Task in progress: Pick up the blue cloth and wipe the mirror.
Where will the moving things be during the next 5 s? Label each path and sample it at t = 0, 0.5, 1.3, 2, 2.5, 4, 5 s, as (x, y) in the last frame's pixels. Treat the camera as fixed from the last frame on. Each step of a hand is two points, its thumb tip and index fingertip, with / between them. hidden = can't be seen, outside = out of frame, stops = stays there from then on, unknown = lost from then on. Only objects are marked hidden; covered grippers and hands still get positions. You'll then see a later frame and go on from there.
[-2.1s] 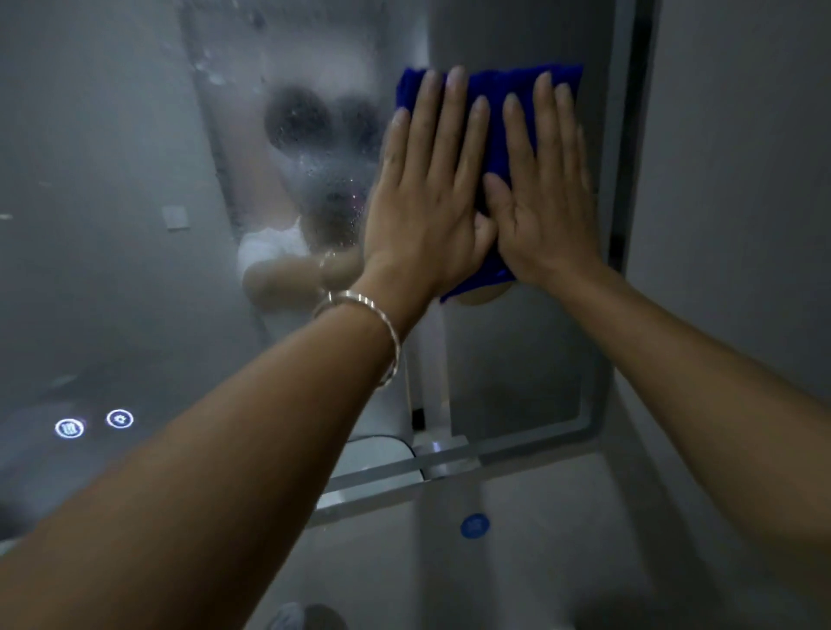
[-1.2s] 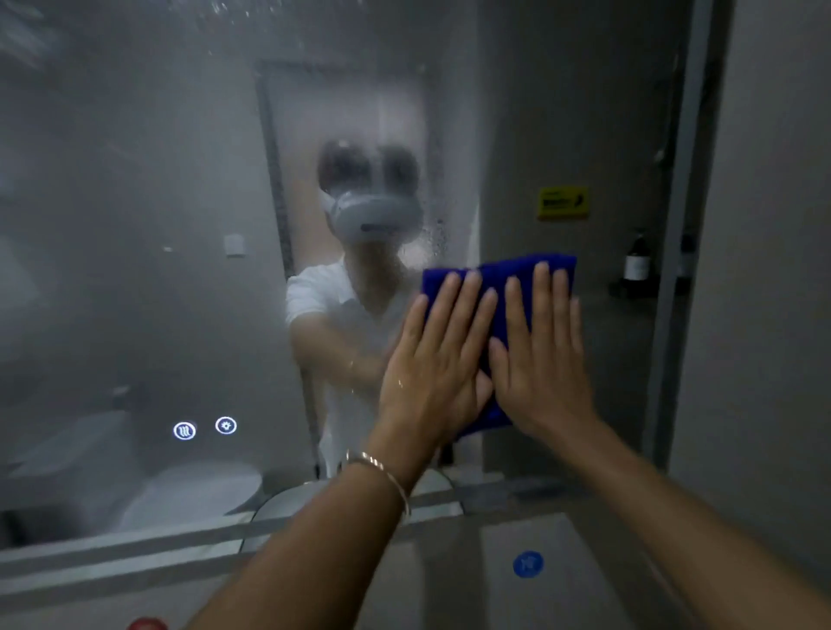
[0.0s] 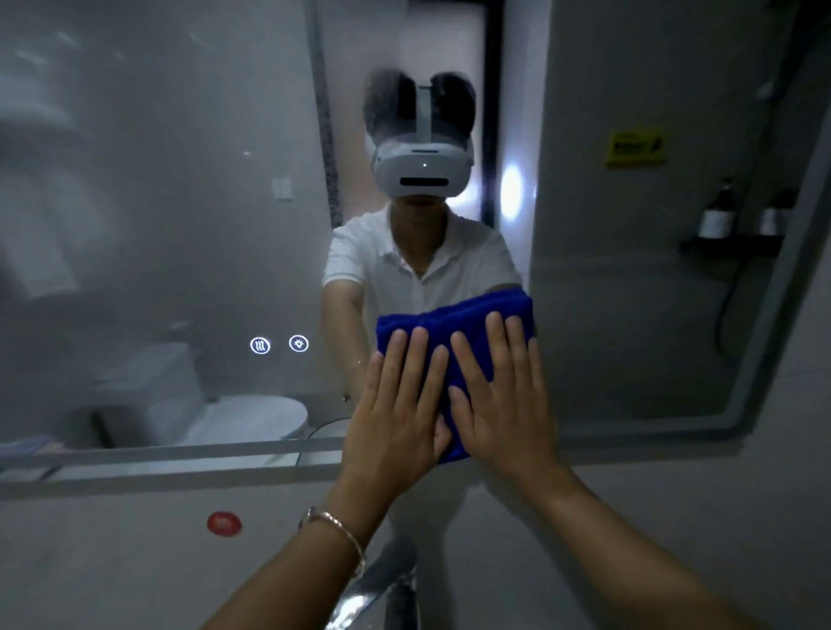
blue cloth: (456, 379) (438, 416) (337, 2) (274, 322) (278, 441) (154, 56) (18, 89)
left hand: (441, 400)/(436, 339) (424, 437)/(422, 376) outside (270, 326)/(260, 262) (281, 462)/(268, 399) (132, 48)/outside outside
right hand: (454, 379)/(462, 324) (436, 413)/(445, 359) outside (269, 325)/(282, 262) (281, 456)/(289, 405) (142, 48)/outside outside

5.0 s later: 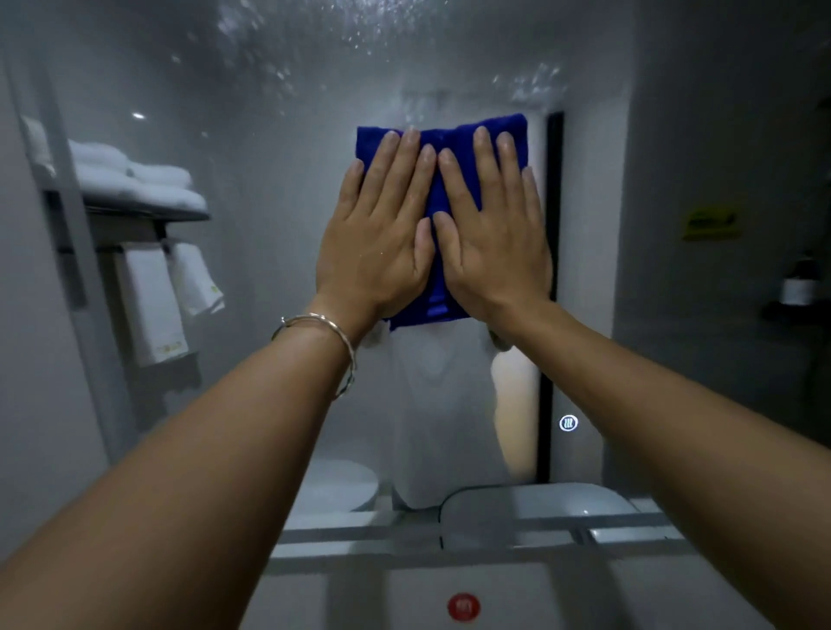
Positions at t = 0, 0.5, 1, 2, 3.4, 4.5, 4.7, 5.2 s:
blue cloth: (441, 218) (420, 437) (342, 525) (318, 325) (124, 341) (242, 104) (341, 97) (545, 99)
left hand: (425, 216)/(420, 145) (415, 445)/(403, 385) (335, 541)/(323, 482) (309, 334)/(293, 266) (113, 340)/(87, 270) (230, 85)/outside (339, 76)/outside (556, 75)/outside
right hand: (440, 206)/(455, 143) (423, 435)/(429, 381) (342, 531)/(349, 479) (320, 318)/(329, 260) (117, 331)/(124, 269) (236, 78)/outside (344, 71)/outside (562, 68)/outside

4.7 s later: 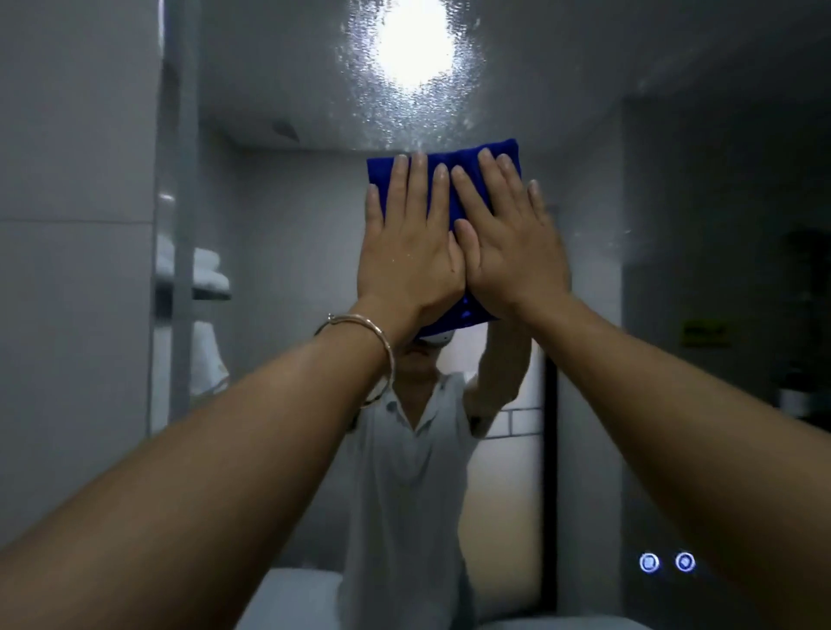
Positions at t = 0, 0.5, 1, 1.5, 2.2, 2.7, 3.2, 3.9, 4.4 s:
blue cloth: (451, 238) (623, 251) outside outside outside outside (824, 201) (592, 269) (408, 323)
left hand: (454, 223)/(438, 160) (637, 235)/(620, 173) outside outside outside outside outside/(829, 123) (592, 263)/(575, 200) (401, 322)/(398, 254)
right hand: (461, 221)/(463, 163) (641, 231)/(638, 175) outside outside outside outside outside (605, 253)/(614, 194) (417, 310)/(438, 251)

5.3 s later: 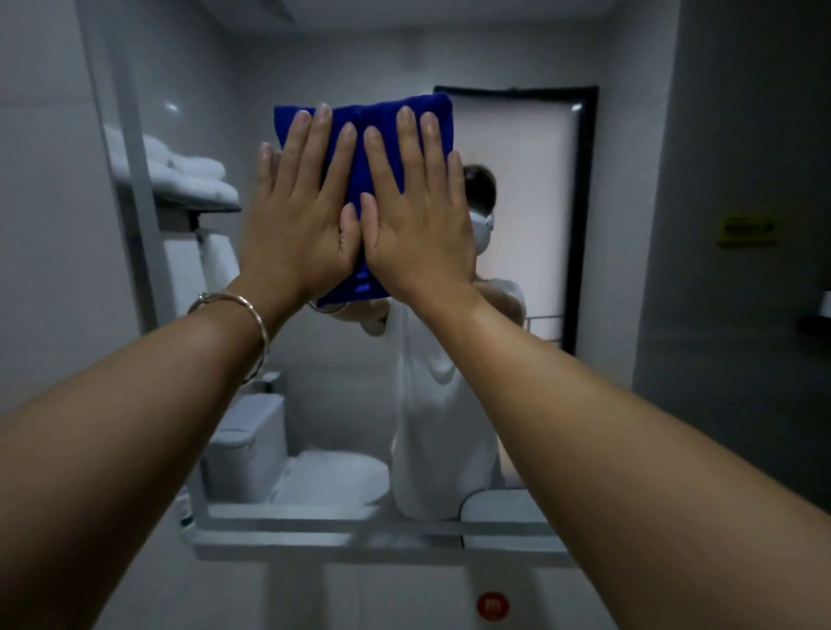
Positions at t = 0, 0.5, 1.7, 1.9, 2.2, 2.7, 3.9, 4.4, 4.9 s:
blue cloth: (364, 197) (363, 204) (197, 353) (191, 388) (188, 441) (201, 483) (430, 501) (327, 212) (319, 236)
left hand: (349, 204)/(339, 123) (348, 210)/(336, 129) (189, 369)/(166, 310) (184, 404)/(157, 348) (186, 459)/(161, 409) (218, 546)/(172, 458) (436, 549)/(417, 453) (334, 217)/(302, 125) (308, 258)/(297, 180)
right hand: (367, 194)/(385, 123) (367, 197)/(381, 128) (201, 354)/(202, 301) (191, 388)/(191, 338) (179, 448)/(179, 398) (184, 517)/(188, 447) (432, 534)/(444, 460) (319, 190)/(331, 123) (319, 236)/(324, 178)

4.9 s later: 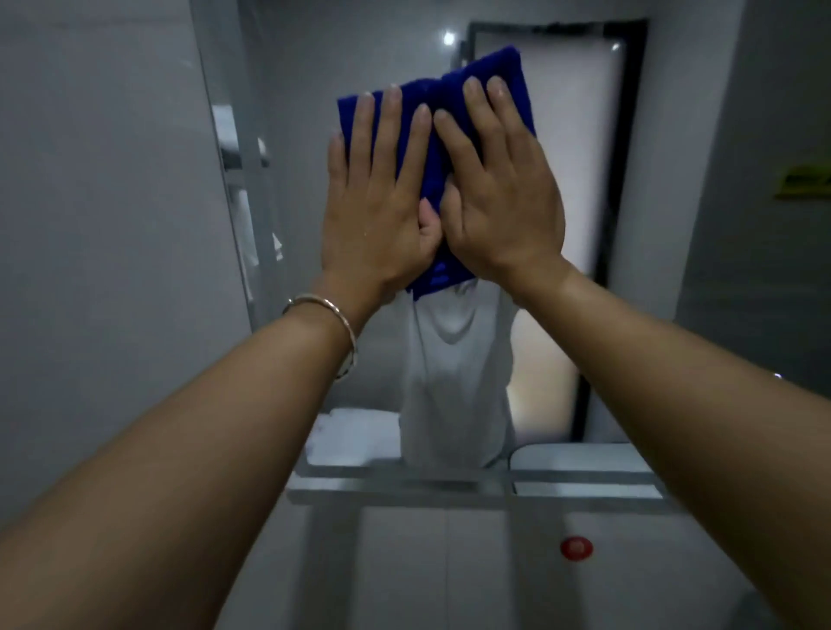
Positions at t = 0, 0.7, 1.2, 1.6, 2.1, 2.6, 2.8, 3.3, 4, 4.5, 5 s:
blue cloth: (438, 175) (412, 377) (354, 405) (277, 212) (277, 296) (292, 421) (299, 459) (289, 386) (607, 215) outside outside
left hand: (423, 201)/(415, 111) (403, 398)/(382, 340) (342, 436)/(310, 375) (247, 232)/(192, 156) (262, 317)/(225, 281) (299, 450)/(251, 411) (316, 492)/(239, 454) (295, 410)/(243, 361) (649, 244)/(618, 143) outside outside
right hand: (444, 174)/(447, 108) (414, 379)/(407, 331) (343, 409)/(323, 359) (242, 202)/(219, 146) (244, 297)/(225, 246) (253, 430)/(258, 389) (264, 472)/(267, 432) (276, 382)/(247, 348) (638, 196)/(643, 132) outside outside

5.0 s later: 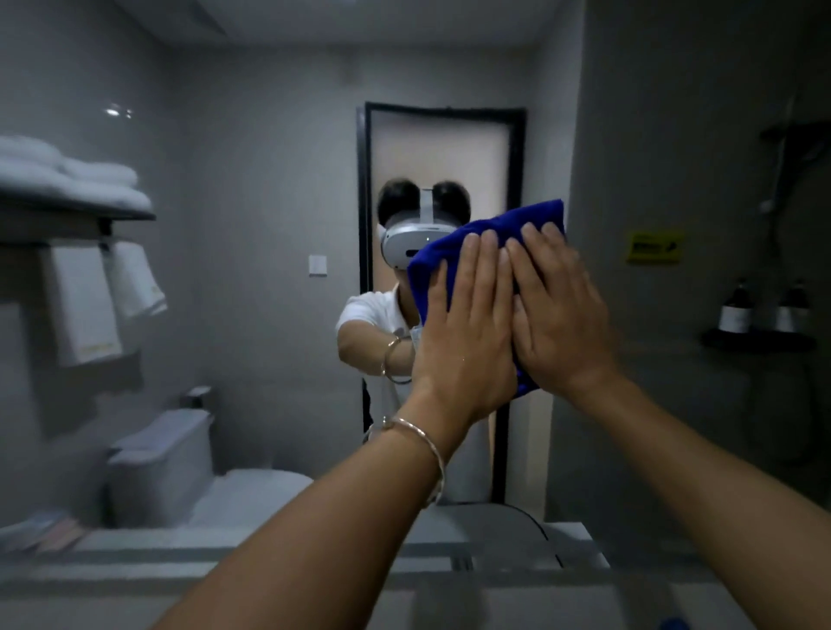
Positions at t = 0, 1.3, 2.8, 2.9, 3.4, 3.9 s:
blue cloth: (496, 305) (745, 265) outside outside outside (825, 490)
left hand: (526, 338)/(497, 247) (779, 267)/(761, 196) outside outside outside (827, 529)/outside
right hand: (512, 287)/(519, 233) (768, 254)/(770, 195) outside outside outside outside

